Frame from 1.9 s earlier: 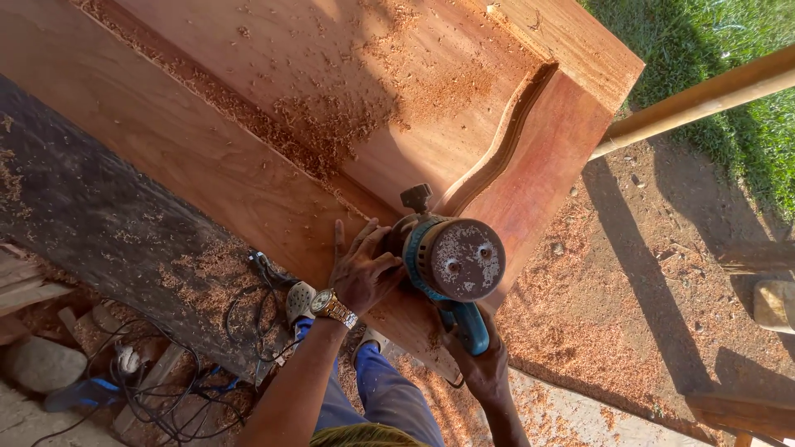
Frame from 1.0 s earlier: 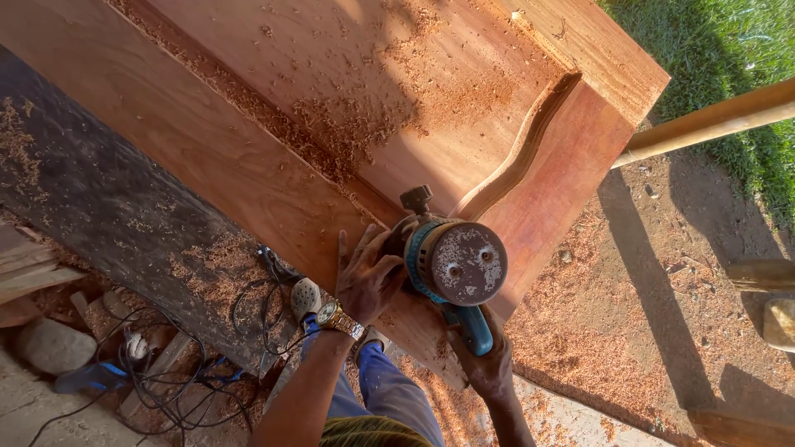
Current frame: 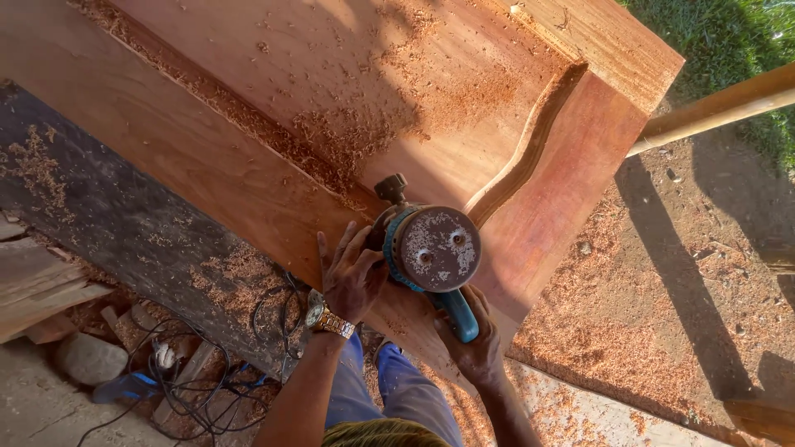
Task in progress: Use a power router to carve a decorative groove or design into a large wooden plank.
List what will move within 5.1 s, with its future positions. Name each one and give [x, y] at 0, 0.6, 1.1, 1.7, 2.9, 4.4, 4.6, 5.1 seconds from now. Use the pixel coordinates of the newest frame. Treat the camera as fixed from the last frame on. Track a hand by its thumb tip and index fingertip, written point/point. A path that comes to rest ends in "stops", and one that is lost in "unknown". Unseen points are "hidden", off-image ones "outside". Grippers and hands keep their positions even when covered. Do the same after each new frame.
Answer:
teal and gray power router: [427, 253] [414, 243] [399, 232] [382, 219] [402, 194] [474, 259] [467, 260] [445, 277]
left hand: [385, 263]/[380, 257] [372, 252]/[365, 247] [363, 245]/[359, 233] [362, 240]/[350, 218] [330, 213]/[323, 197] [419, 290]/[406, 255] [404, 285]/[399, 267] [394, 289]/[393, 278]
right hand: [437, 319]/[456, 278] [428, 308]/[451, 262] [417, 297]/[442, 250] [411, 288]/[437, 238] [422, 276]/[447, 229] [474, 330]/[492, 304] [465, 329]/[478, 307] [451, 344]/[459, 318]

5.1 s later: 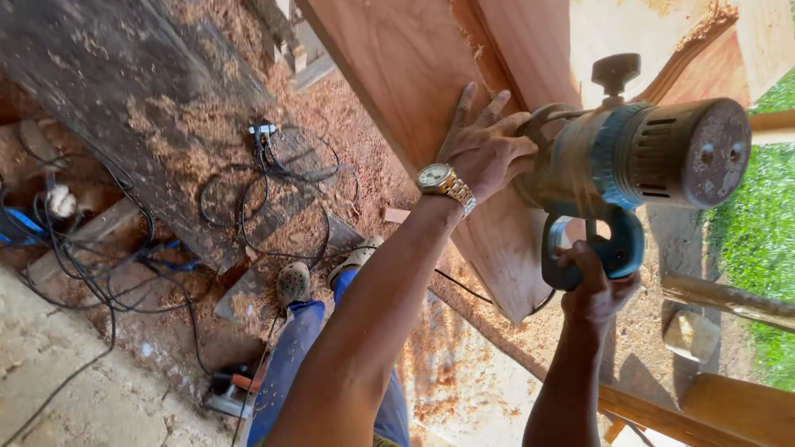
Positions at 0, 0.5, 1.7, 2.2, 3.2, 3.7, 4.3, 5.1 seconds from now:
teal and gray power router: [621, 164] [620, 169] [623, 180] [615, 186] [611, 190] [610, 188] [609, 184] [611, 165]
left hand: [529, 167]/[530, 153] [528, 166]/[531, 156] [533, 177]/[533, 164] [531, 179]/[527, 170] [529, 183]/[521, 172] [530, 180]/[520, 171] [527, 177]/[519, 170] [528, 163]/[519, 155]
right hand: [580, 249]/[599, 223] [573, 253]/[599, 222] [569, 265]/[581, 244] [561, 269]/[580, 244] [555, 275]/[571, 249] [554, 274]/[575, 245] [556, 270]/[586, 238] [565, 255]/[594, 220]

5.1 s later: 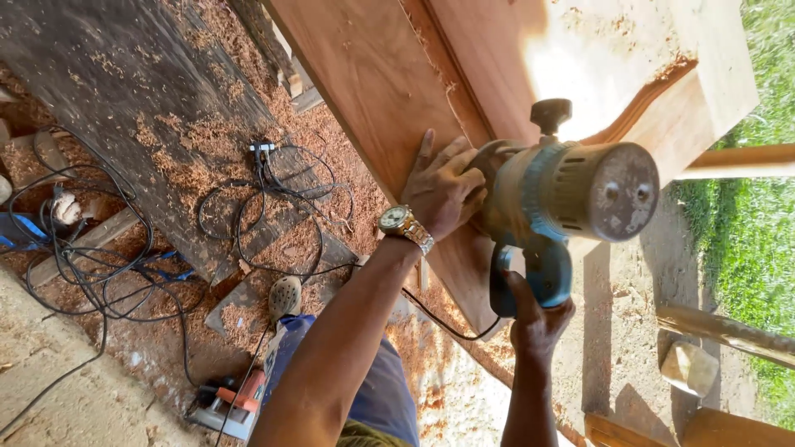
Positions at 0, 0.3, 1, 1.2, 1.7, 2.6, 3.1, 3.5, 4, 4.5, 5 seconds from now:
teal and gray power router: [555, 196] [554, 190] [545, 161] [541, 153] [534, 132] [509, 90] [502, 75] [498, 67] [493, 57] [487, 41] [481, 29]
left hand: [483, 192]/[476, 184] [487, 186]/[480, 182] [478, 165]/[471, 159] [477, 160]/[468, 154] [467, 147]/[459, 140] [443, 110]/[436, 102] [438, 95]/[429, 89] [434, 89]/[424, 83] [427, 80]/[418, 73] [422, 65]/[412, 58] [414, 55]/[403, 49]
right hand: [515, 277]/[543, 246] [523, 273]/[541, 248] [523, 247]/[538, 217] [521, 243]/[534, 213] [518, 225]/[529, 196] [502, 187]/[509, 165] [497, 172]/[507, 142] [493, 166]/[502, 140] [488, 157]/[496, 130] [480, 143]/[491, 117] [475, 131]/[485, 106]

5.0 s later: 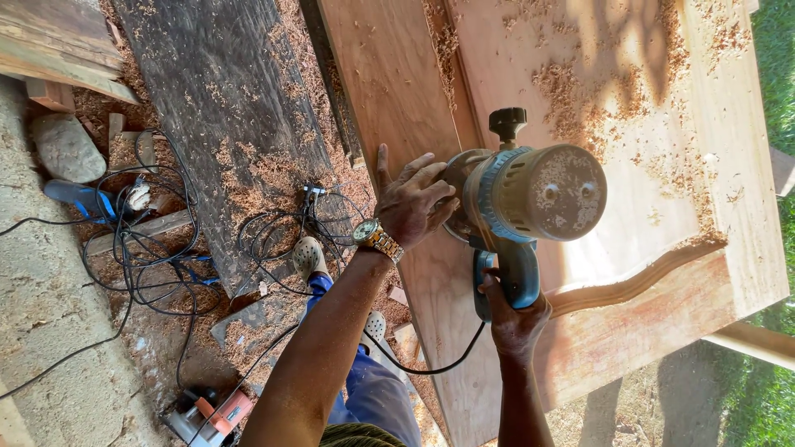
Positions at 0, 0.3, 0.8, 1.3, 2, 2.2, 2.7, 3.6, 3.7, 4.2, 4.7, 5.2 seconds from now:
teal and gray power router: [514, 200] [512, 192] [509, 181] [505, 166] [499, 147] [497, 141] [493, 125] [487, 102] [487, 100] [484, 85] [480, 69] [478, 50]
left hand: [455, 202]/[448, 195] [453, 195]/[446, 187] [449, 183]/[443, 177] [445, 170]/[438, 163] [438, 152]/[431, 147] [438, 147]/[429, 142] [432, 134]/[424, 130] [427, 114]/[419, 109] [426, 112]/[418, 106] [421, 97]/[414, 93] [419, 84]/[412, 80] [416, 66]/[408, 64]
right hand: [490, 278]/[504, 257] [488, 269]/[500, 253] [485, 257]/[495, 243] [483, 245]/[494, 229] [476, 225]/[489, 208] [475, 219]/[484, 207] [471, 204]/[477, 194] [463, 181]/[476, 166] [463, 179]/[475, 164] [459, 165]/[472, 149] [458, 150]/[463, 141] [455, 134]/[457, 130]

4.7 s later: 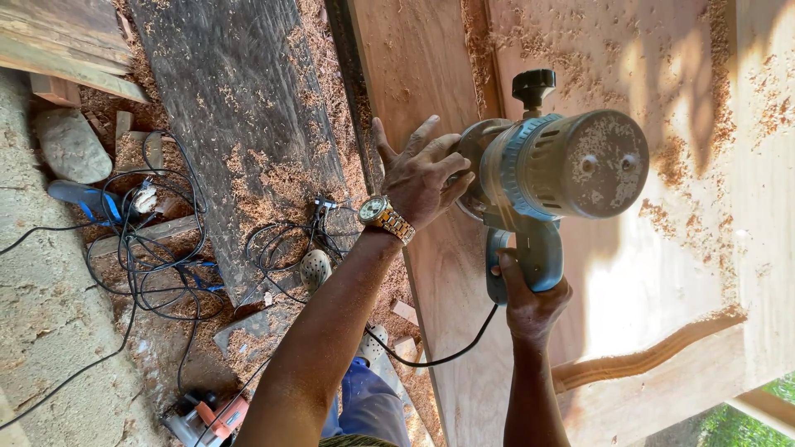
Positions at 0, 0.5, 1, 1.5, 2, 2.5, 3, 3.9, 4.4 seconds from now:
teal and gray power router: [540, 174] [541, 157] [537, 138] [535, 118] [532, 103] [530, 87] [529, 69] [525, 39] [526, 26]
left hand: [471, 176]/[463, 170] [470, 160]/[462, 155] [466, 145]/[458, 139] [462, 127]/[455, 122] [459, 112]/[452, 107] [458, 98]/[450, 94] [453, 82]/[447, 76] [449, 55]/[442, 49] [452, 44]/[451, 34]
right hand: [509, 255]/[514, 243] [508, 241]/[509, 233] [505, 223]/[508, 212] [501, 204]/[518, 177] [497, 189]/[511, 166] [497, 173]/[513, 148] [495, 159]/[510, 138] [493, 134]/[506, 112] [493, 122]/[506, 99]

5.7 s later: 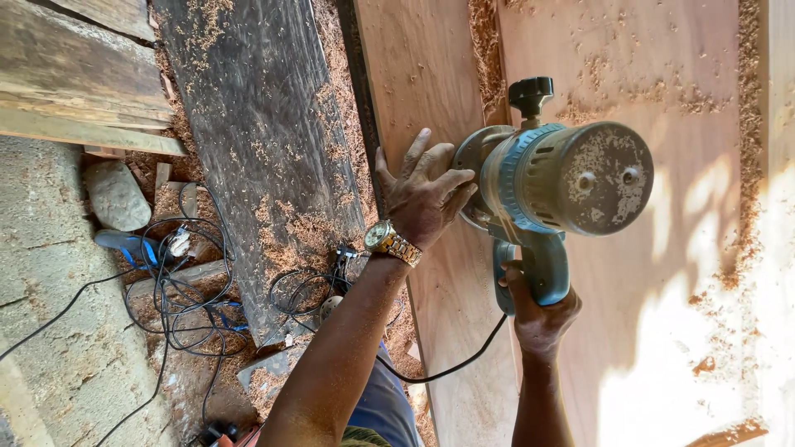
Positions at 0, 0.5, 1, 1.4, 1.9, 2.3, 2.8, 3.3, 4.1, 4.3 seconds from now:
teal and gray power router: [544, 185] [538, 166] [537, 146] [542, 133] [535, 122] [535, 99] [526, 89] [525, 75] [524, 56] [524, 49]
left hand: [472, 191]/[468, 179] [479, 170]/[474, 159] [480, 161]/[476, 149] [478, 151]/[473, 138] [473, 129]/[466, 120] [466, 104]/[459, 97] [463, 98]/[456, 90] [461, 86]/[456, 78] [459, 72]/[452, 63] [458, 67]/[450, 59]
right hand: [515, 269]/[520, 256] [523, 246]/[528, 235] [528, 226]/[546, 208] [530, 221]/[538, 208] [521, 204]/[529, 192] [519, 188]/[522, 178] [514, 173]/[522, 163] [512, 161]/[520, 150] [504, 145]/[518, 136] [506, 140]/[515, 132]

